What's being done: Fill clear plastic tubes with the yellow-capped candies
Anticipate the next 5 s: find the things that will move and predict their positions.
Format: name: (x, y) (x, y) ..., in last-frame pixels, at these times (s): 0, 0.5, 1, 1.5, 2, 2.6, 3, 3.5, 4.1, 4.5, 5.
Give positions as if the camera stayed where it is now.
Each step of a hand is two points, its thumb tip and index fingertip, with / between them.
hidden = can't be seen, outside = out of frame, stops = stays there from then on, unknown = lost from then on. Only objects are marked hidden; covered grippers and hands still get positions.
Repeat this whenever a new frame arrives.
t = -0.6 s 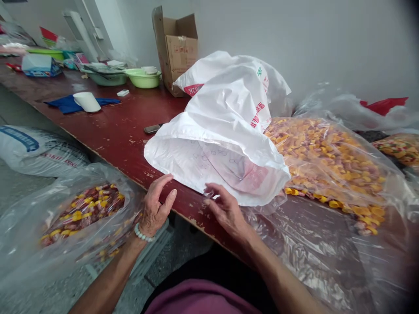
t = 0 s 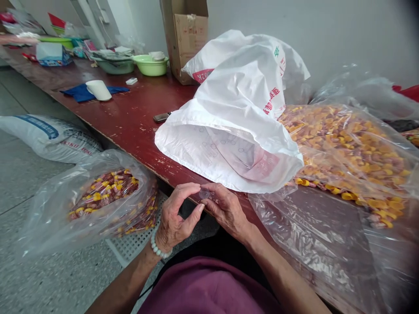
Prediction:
bunch of clear plastic tubes: (204, 194) (195, 196) (196, 194) (194, 206) (198, 225) (191, 210) (181, 200) (193, 195) (196, 201) (197, 201) (186, 198)
left hand: (200, 206)/(201, 190) (196, 202)/(203, 197) (173, 202)/(175, 202) (194, 206)/(198, 198) (201, 218)/(207, 213) (197, 206)/(197, 200) (186, 197)/(187, 189) (190, 194)/(193, 192) (203, 206)/(205, 196) (204, 203)/(205, 193) (192, 197)/(188, 193)
right hand: (205, 200)/(201, 189) (202, 201)/(193, 188) (203, 201)/(199, 188) (190, 220)/(193, 193) (202, 210)/(199, 205) (216, 172)/(209, 173) (208, 163)/(207, 158) (199, 200)/(200, 195) (198, 207)/(194, 197) (221, 178)/(215, 189) (207, 153)/(215, 136)

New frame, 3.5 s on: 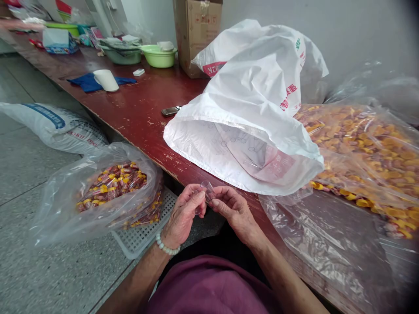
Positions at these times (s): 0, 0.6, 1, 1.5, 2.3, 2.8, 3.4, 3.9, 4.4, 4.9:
bunch of clear plastic tubes: (206, 194) (209, 201) (209, 200) (199, 197) (237, 173) (240, 170) (238, 167) (237, 173) (239, 177) (256, 196)
yellow-capped candy: hidden hidden hidden hidden hidden hidden hidden hidden (329, 185) (341, 195)
left hand: (204, 194)/(206, 191) (216, 206)/(218, 196) (217, 203)/(217, 192) (205, 197)/(200, 191) (228, 175)/(243, 165) (233, 173)/(243, 168) (242, 176)/(242, 160) (245, 181)/(242, 163) (246, 186)/(247, 171) (269, 210)/(267, 190)
right hand: (213, 200)/(213, 194) (213, 208)/(208, 197) (237, 178)/(229, 189) (218, 151)/(227, 133) (237, 178)/(234, 162) (268, 176)/(270, 169) (248, 174)/(251, 165) (241, 186)/(250, 164) (338, 197)/(327, 187) (347, 200)/(340, 190)

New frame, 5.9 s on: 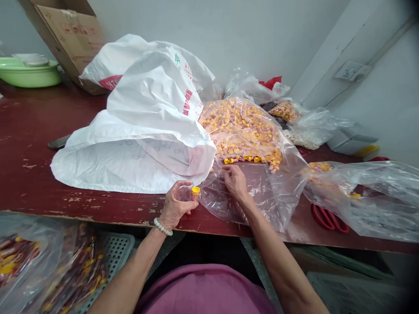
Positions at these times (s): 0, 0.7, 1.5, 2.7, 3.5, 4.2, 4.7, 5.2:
yellow-capped candy: (196, 191) (198, 192) (202, 193) (204, 196) hidden hidden hidden hidden
yellow-capped candy: (227, 162) (203, 193) (194, 195) (196, 196) hidden hidden hidden hidden
yellow-capped candy: hidden hidden (231, 162) (198, 190) hidden hidden hidden hidden
yellow-capped candy: hidden hidden hidden (225, 162) (195, 187) (189, 190) stops
left hand: (198, 203)/(192, 186) (202, 205)/(195, 188) (201, 205)/(196, 189) (202, 206)/(196, 191) (201, 205)/(197, 193) stops
right hand: (225, 172)/(220, 168) (204, 196)/(198, 190) (237, 168)/(229, 165) (226, 172)/(220, 171) (198, 190)/(191, 180) (201, 198)/(188, 192) (240, 162)/(238, 158) (234, 163)/(235, 158)

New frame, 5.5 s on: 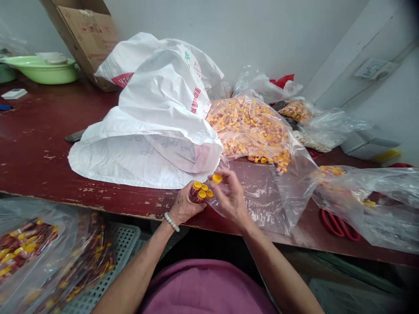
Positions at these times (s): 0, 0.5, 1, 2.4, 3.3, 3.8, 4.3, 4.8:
bunch of clear plastic tubes: (200, 193) (196, 194) (193, 195) outside hidden hidden hidden hidden
bunch of clear plastic tubes: hidden hidden hidden hidden hidden hidden (147, 151) (146, 172)
yellow-capped candy: (216, 178) (197, 186) hidden hidden hidden hidden hidden hidden
left hand: (207, 202)/(202, 191) (205, 201)/(201, 194) (205, 211)/(203, 198) (16, 235)/(8, 230) outside (155, 146)/(146, 144) (152, 159)/(150, 148) (154, 179)/(152, 167)
right hand: (214, 183)/(216, 174) (192, 207)/(195, 192) (192, 222)/(196, 182) unknown

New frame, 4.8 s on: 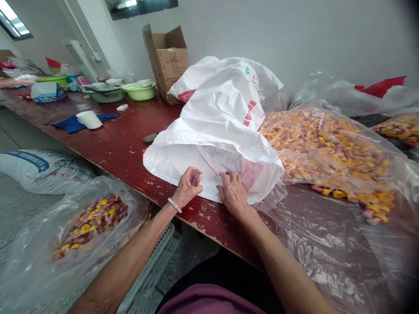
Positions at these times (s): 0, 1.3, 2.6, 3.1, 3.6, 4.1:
bunch of clear plastic tubes: (196, 179) (221, 183) (197, 182) (208, 187) (199, 182) (210, 187)
left hand: (202, 188)/(202, 175) (220, 186)/(230, 185) (208, 188)/(207, 176) (221, 195)/(213, 178) (209, 192)/(204, 176) (215, 197)/(214, 179)
right hand: (220, 184)/(219, 176) (234, 211)/(236, 200) (233, 169)/(233, 164) (217, 191)/(214, 190) (226, 159)/(225, 154) (219, 192)/(216, 182)

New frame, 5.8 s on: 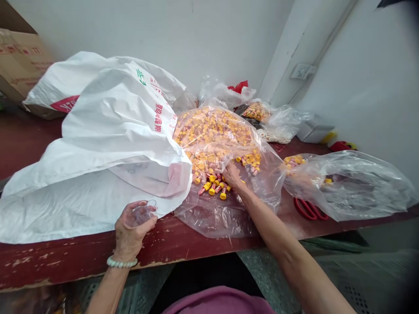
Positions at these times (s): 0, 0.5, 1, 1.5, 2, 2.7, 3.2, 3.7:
bunch of clear plastic tubes: (141, 215) (170, 219) (172, 218) (167, 217) (172, 219) (174, 219) (175, 220) (180, 221)
yellow-capped candy: hidden (200, 204) (183, 215) (179, 211) (182, 212) (186, 212) (187, 214) (191, 219)
yellow-capped candy: hidden (239, 196) (239, 196) (239, 195) (186, 220) (177, 218) (178, 221) (183, 224)
yellow-capped candy: hidden hidden hidden hidden hidden hidden (221, 194) (184, 214)
left hand: (158, 214)/(145, 204) (180, 226)/(174, 211) (181, 227)/(177, 212) (178, 225)/(173, 211) (182, 226)/(177, 212) (181, 226)/(176, 211) (180, 227)/(179, 213) (181, 230)/(183, 215)
right hand: (220, 165)/(220, 163) (205, 204)/(203, 195) (200, 221)/(183, 216) (237, 196)/(234, 192) (187, 221)/(182, 218) (200, 213)/(191, 206) (223, 196)/(219, 194) (194, 207)/(187, 203)

